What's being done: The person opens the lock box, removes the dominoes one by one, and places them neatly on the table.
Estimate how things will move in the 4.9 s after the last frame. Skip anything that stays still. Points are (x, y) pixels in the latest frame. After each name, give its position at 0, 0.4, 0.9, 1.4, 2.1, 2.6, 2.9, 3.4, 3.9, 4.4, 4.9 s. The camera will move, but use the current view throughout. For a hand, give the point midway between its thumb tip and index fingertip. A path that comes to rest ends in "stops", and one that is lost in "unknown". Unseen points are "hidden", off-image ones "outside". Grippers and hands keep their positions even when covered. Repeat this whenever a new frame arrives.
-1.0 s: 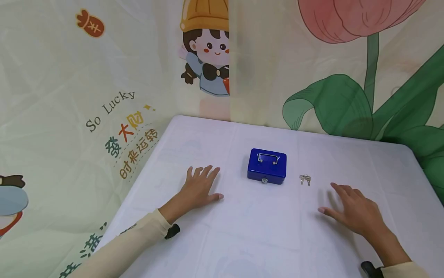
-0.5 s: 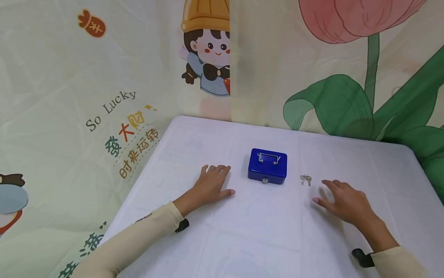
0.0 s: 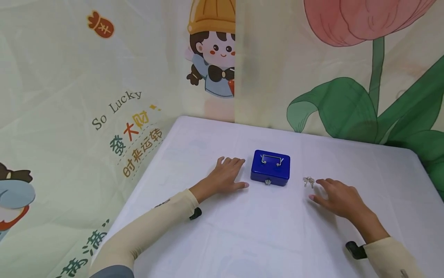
left hand: (235, 172) (243, 167) (247, 164) stops
right hand: (300, 190) (301, 187) (302, 183) (299, 183) (298, 181) (296, 184) (296, 186) (294, 188) (292, 187) (293, 188) (295, 190)

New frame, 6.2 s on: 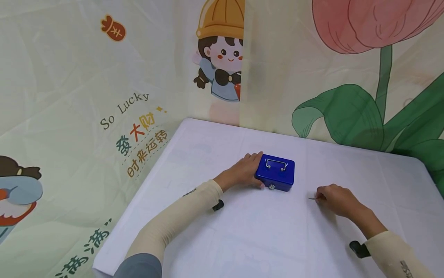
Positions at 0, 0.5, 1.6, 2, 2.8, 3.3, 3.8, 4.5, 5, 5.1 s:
small silver keys on a ring: (315, 198) (314, 200) (292, 198) (283, 197) (275, 194) (274, 193) stops
right hand: (303, 201) (301, 203) (279, 200) (269, 199) (263, 197) (262, 196) stops

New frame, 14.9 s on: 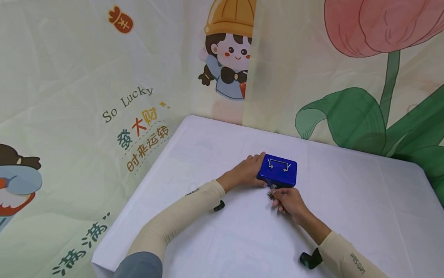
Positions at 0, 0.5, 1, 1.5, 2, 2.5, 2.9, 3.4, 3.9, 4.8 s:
right hand: (259, 192) (260, 192) (258, 191) (260, 194) (266, 197) (272, 195) (277, 191) (281, 185) (281, 178) (276, 172)

